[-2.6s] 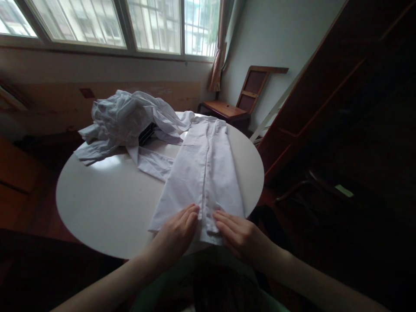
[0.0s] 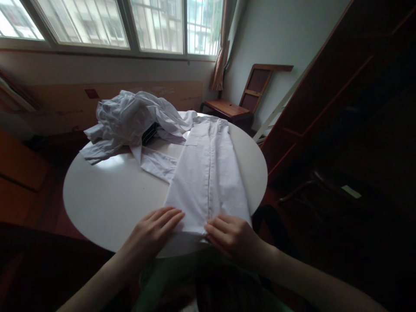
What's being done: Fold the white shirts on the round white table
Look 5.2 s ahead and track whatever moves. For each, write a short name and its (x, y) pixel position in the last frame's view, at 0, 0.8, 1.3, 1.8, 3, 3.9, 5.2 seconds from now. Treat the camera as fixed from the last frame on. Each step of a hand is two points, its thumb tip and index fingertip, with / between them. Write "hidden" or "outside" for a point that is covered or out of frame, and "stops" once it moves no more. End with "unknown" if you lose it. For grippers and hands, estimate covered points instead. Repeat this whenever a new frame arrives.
white collared button-up shirt: (208, 176) (206, 174) (208, 178) (206, 177) (207, 176) (207, 178) (212, 162)
left hand: (176, 229)/(187, 221) (218, 213)/(224, 190) (220, 227)/(227, 200) (228, 249)/(226, 234) (243, 262)/(258, 243) (163, 187)/(176, 176) (194, 171)/(192, 178)
right hand: (208, 236)/(206, 235) (207, 232)/(210, 233) (198, 161)/(198, 151) (197, 155)/(197, 147) (202, 154)/(198, 149) (255, 212)/(242, 197) (241, 175)/(238, 185)

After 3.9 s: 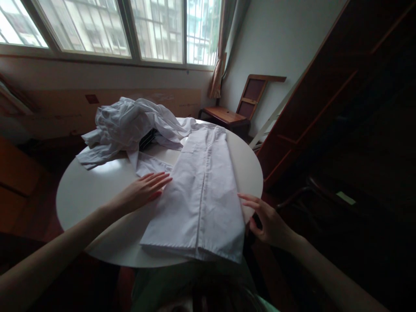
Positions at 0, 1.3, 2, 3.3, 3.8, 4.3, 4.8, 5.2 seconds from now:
white collared button-up shirt: (203, 184) (207, 168) (207, 166) (208, 166) (208, 164) (207, 165) (206, 165) (208, 168)
left hand: (159, 192)/(172, 182) (189, 177)/(188, 183) (185, 164)/(183, 170) (177, 174)/(180, 167) (203, 181)/(204, 170) (192, 176)/(193, 171) (187, 156)/(188, 150) (189, 151)/(186, 150)
right hand: (250, 219)/(237, 203) (236, 181)/(234, 191) unknown

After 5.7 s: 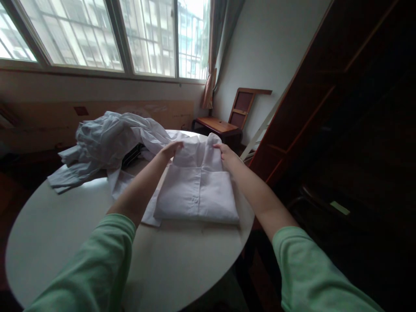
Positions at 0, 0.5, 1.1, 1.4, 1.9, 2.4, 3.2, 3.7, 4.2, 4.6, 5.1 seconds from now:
white collared button-up shirt: (198, 181) (196, 185) (196, 195) (200, 192) (198, 195) (194, 198) (198, 182) (202, 190) (203, 193) (203, 193) (207, 193)
left hand: (185, 147)/(186, 145) (173, 173)/(176, 168) (154, 201)/(175, 196) (165, 188)/(177, 181) (164, 217)/(180, 202) (162, 161)/(162, 159) (182, 197)/(184, 201) (171, 166)/(172, 162) (181, 176)/(183, 179) (180, 176)/(182, 178) (218, 162)/(213, 168)
right hand: (212, 146)/(211, 144) (221, 178)/(221, 179) (231, 206)/(219, 200) (236, 183)/(226, 179) (226, 217)/(223, 207) (209, 184)/(206, 174) (214, 158)/(220, 162) (223, 167)/(223, 161) (217, 172)/(215, 175) (220, 169)/(214, 168) (216, 157)/(213, 159)

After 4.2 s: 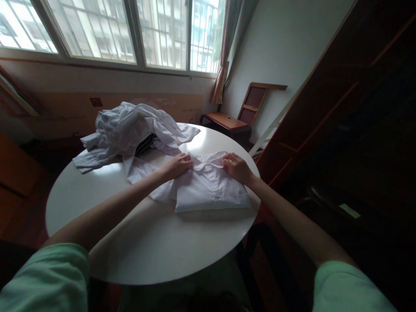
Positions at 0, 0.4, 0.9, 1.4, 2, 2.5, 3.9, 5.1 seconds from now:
left hand: (190, 167)/(192, 169) (190, 166)/(190, 168) (226, 155)/(221, 161) (228, 166)/(221, 163) (192, 152)/(184, 156) (187, 158)/(183, 159) (183, 183)/(177, 186) (186, 208)/(182, 219)
right hand: (225, 165)/(222, 168) (228, 162)/(222, 161) (225, 151)/(221, 152) (224, 155)/(225, 159) (224, 153)/(226, 152) (188, 153)/(193, 156) (190, 165)/(188, 165) (183, 162)/(180, 161)

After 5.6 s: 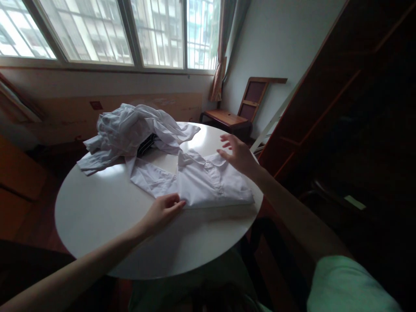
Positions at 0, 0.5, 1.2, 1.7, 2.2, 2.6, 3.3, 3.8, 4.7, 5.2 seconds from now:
white collared button-up shirt: (212, 181) (212, 182) (211, 182) (210, 184) (210, 185) (212, 186) (212, 189) (211, 192) (214, 200) (212, 198)
left hand: (187, 204)/(175, 212) (182, 204)/(177, 211) (181, 205)/(177, 206) (180, 209)/(173, 216) (182, 206)/(177, 212) (180, 206)/(173, 211) (177, 203)/(169, 212) (178, 199)/(168, 205) (180, 207)/(169, 201) (188, 166)/(189, 167)
right hand: (219, 151)/(219, 140) (248, 195)/(246, 195) (249, 206)/(251, 206) (248, 205)/(248, 204) (245, 201)/(243, 201) (248, 203)/(248, 206) (249, 208)/(250, 215) (251, 203)/(252, 211) (248, 209)/(256, 206) (230, 162)/(230, 165)

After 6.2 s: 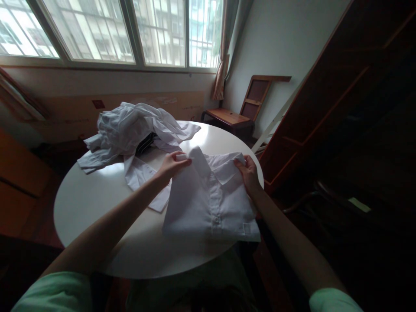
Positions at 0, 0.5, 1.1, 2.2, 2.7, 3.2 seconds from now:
left hand: (194, 161)/(189, 158) (187, 158)/(186, 159) (182, 162)/(179, 162) (209, 230)/(209, 231) (221, 224)/(220, 224) (203, 173)/(203, 171)
right hand: (235, 160)/(240, 161) (239, 162)/(234, 164) (228, 158)/(227, 159) (236, 164)/(232, 165) (240, 166)/(237, 170) (239, 162)/(236, 168)

